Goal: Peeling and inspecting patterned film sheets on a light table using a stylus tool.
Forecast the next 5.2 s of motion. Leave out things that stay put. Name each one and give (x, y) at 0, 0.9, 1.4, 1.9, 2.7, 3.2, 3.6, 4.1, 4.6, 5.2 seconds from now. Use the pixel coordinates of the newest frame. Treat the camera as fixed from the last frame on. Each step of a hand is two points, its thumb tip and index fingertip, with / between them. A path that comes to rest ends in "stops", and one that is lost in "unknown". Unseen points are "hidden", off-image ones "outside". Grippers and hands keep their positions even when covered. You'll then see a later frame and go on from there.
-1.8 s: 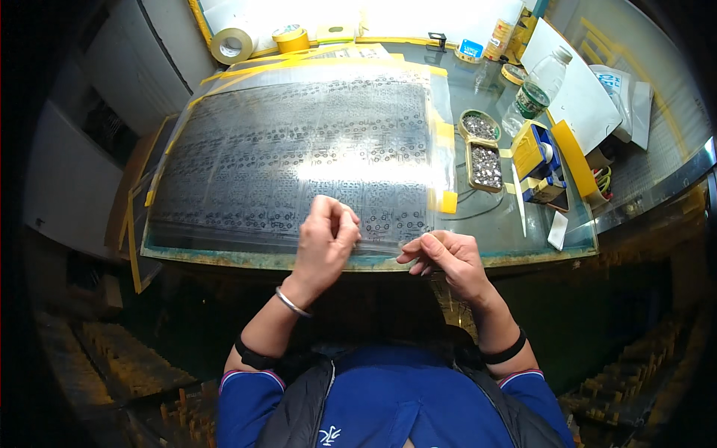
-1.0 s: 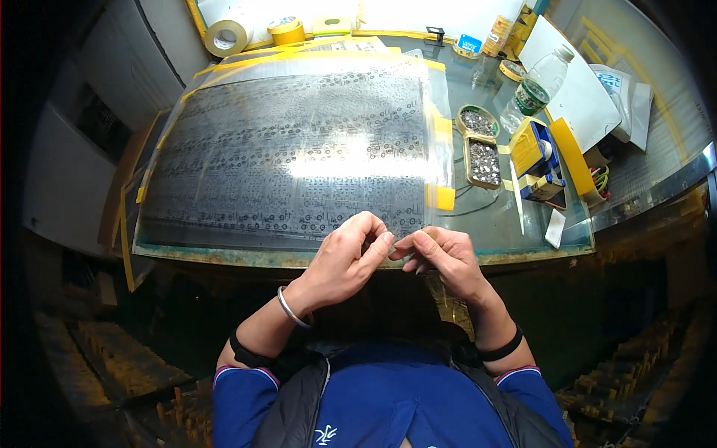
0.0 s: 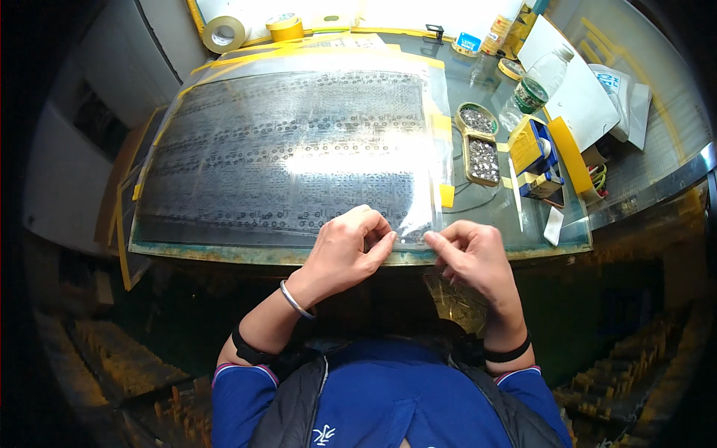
clear patterned film sheet: (289, 149) (291, 149) (292, 155) (291, 167) (296, 170) (291, 164) (286, 164) stops
left hand: (393, 235)/(384, 236) (392, 242)/(382, 238) (382, 258)/(375, 257) (361, 268)/(370, 254) (402, 291)/(415, 283) (394, 277)/(405, 273) (394, 279)/(405, 275) (391, 279)/(405, 276) (393, 281)/(407, 275) (386, 270)/(402, 268)
right hand: (429, 236)/(432, 247) (411, 248)/(416, 241) (448, 233)/(450, 227) (460, 248)/(455, 235) (455, 265)/(452, 255) (421, 273)/(427, 266) (414, 278)/(415, 269) (423, 283)/(411, 275) (413, 276)/(415, 268) (415, 272)/(416, 260)

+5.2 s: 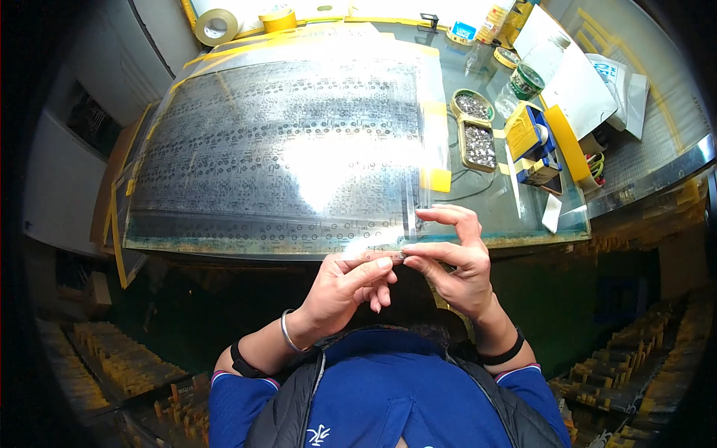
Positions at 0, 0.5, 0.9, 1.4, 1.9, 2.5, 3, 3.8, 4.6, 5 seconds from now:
clear patterned film sheet: (272, 152) (269, 151) (268, 149) (260, 140) (265, 157) (265, 157) (263, 135) (280, 124) (274, 133) (273, 134)
small white wiping pad: (552, 213) (552, 213) (552, 213) (552, 213) (552, 213) (552, 213) (552, 213) (594, 170) (558, 47) hidden
left hand: (380, 260)/(397, 258) (382, 260)/(395, 257) (334, 239)/(379, 259) (356, 234)/(368, 237) (406, 269)/(418, 264) (371, 255)/(375, 253) (235, 193)/(240, 176) (324, 221)/(328, 218) (310, 224)/(316, 224) (312, 246)/(315, 240)
right hand: (410, 261)/(411, 248) (405, 259)/(411, 254) (407, 238)/(412, 235) (434, 232)/(441, 228) (420, 262)/(424, 255) (434, 263)/(435, 240) (532, 213)/(538, 204) (587, 172)/(589, 162) (543, 47)/(555, 35) unknown

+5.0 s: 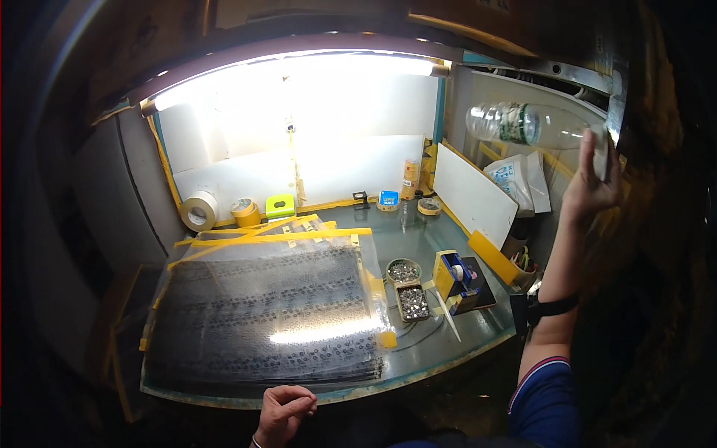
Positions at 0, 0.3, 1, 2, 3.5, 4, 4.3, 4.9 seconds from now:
plastic water bottle with green label: (524, 124) (454, 207) (442, 227) stops
small white wiping pad: (600, 155) (484, 176) (437, 287) (376, 384) (486, 319) stops
white stylus knife: (448, 317) (448, 317) (448, 317) (448, 317) (450, 314) (446, 336) (432, 339) (415, 365)
left hand: (306, 397)/(308, 393) (322, 401)/(324, 394) (351, 388)/(358, 380) (361, 389)/(360, 376) (431, 322)/(438, 317) (433, 383)/(448, 371) (364, 387)/(349, 346) (299, 380)/(303, 365)
right hand: (574, 135)/(590, 126) (471, 178)/(479, 162) (432, 291)/(422, 278) (383, 386)/(380, 381) (492, 315)/(497, 304) (447, 353)/(448, 334) (417, 333)/(412, 329) (393, 369)/(392, 357)

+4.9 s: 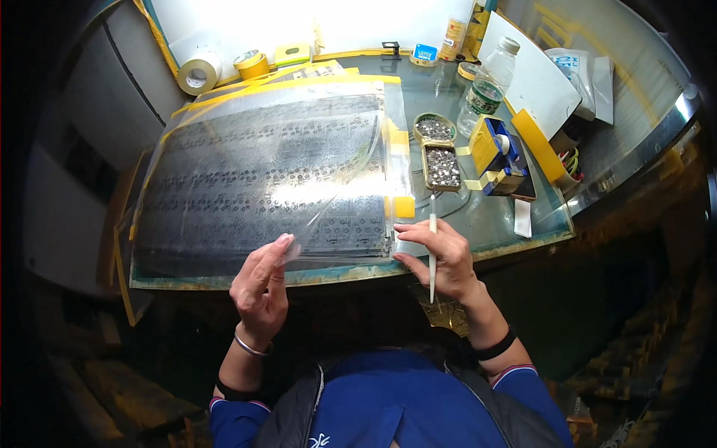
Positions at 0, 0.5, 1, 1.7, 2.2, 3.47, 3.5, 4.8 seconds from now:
clear patterned film sheet: (258, 179) (251, 186) (265, 198) (262, 178) (258, 187) stops
white stylus knife: (432, 252) (437, 244) (451, 183) (414, 268) (397, 291) (386, 301) (385, 301) (378, 272)
left hand: (282, 257)/(287, 236) (301, 283)/(312, 273) (348, 335)/(364, 324) (334, 296)/(330, 273) (327, 295)/(330, 280) (338, 294)/(338, 275) (338, 294)/(338, 275) (354, 299)/(344, 275)
right hand: (404, 251)/(405, 235) (405, 232)/(405, 209) (420, 152)/(429, 126) (385, 248)/(381, 219) (370, 285)/(368, 275) (372, 291)/(363, 283) (371, 292)/(363, 283) (359, 262)/(354, 256)

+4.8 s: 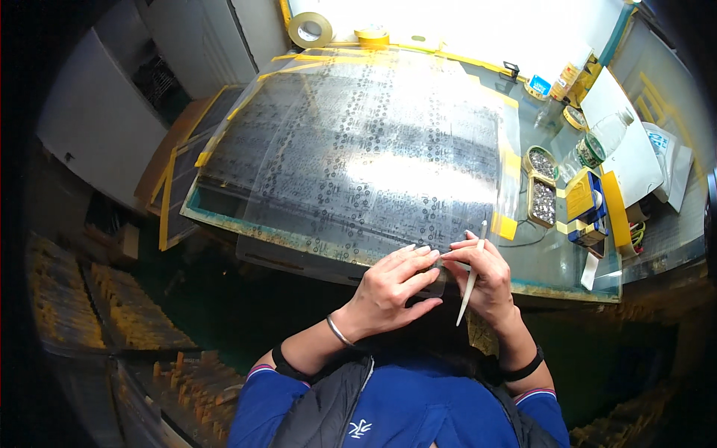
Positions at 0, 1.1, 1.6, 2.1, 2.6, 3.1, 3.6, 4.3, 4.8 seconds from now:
clear patterned film sheet: (358, 162) (367, 155) (292, 141) (201, 152) hidden hidden hidden hidden hidden
white stylus knife: (470, 280) (499, 261) (503, 266) (516, 265) (518, 266) (504, 276) (511, 307) stops
left hand: (434, 298)/(436, 273) (374, 299)/(391, 309) (186, 260)/(189, 251) (153, 243)/(152, 238) (209, 239)/(202, 240) (194, 207)/(190, 203) (467, 314)/(471, 304) (455, 290)/(458, 286) (463, 284)/(467, 279)
right hand: (450, 264)/(452, 258) (483, 238)/(492, 234) (489, 240)/(497, 237) (503, 240)/(508, 238) (508, 238)/(512, 239) (487, 248)/(497, 249) (475, 306)/(498, 281) (479, 297)/(486, 279) (477, 286)/(490, 277)

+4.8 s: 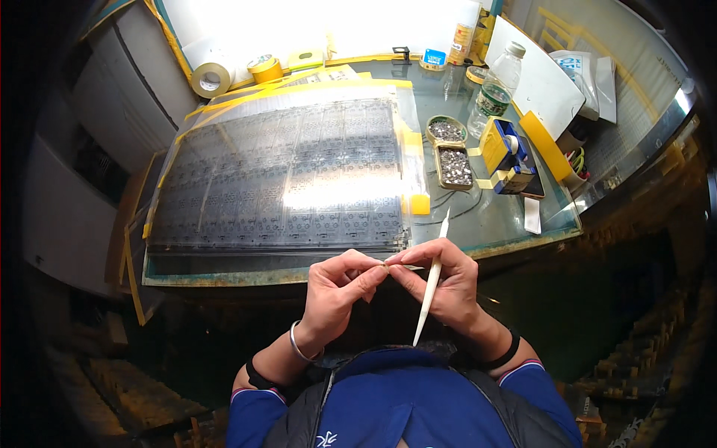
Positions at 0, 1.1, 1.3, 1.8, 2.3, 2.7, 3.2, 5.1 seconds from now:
small white wiping pad: (532, 215) (532, 215) (532, 215) (532, 215) (532, 215) (532, 215) (532, 215) (526, 240)
white stylus knife: (432, 280) (434, 283) (432, 284) (430, 285) (429, 286) (431, 284) (439, 277) (477, 200)
left hand: (380, 273)/(383, 268) (385, 275)/(387, 261) (384, 276)/(387, 264) (383, 274)/(389, 267) (382, 273)/(388, 270) (380, 270)/(387, 272) (375, 262)/(384, 268) (371, 246)/(384, 251)
right hand: (394, 271)/(404, 259) (395, 273)/(413, 263) (394, 274)/(411, 266) (393, 277)/(412, 273) (393, 278)/(417, 277) (396, 276)/(420, 273) (399, 270)/(420, 265) (515, 255)/(526, 228)

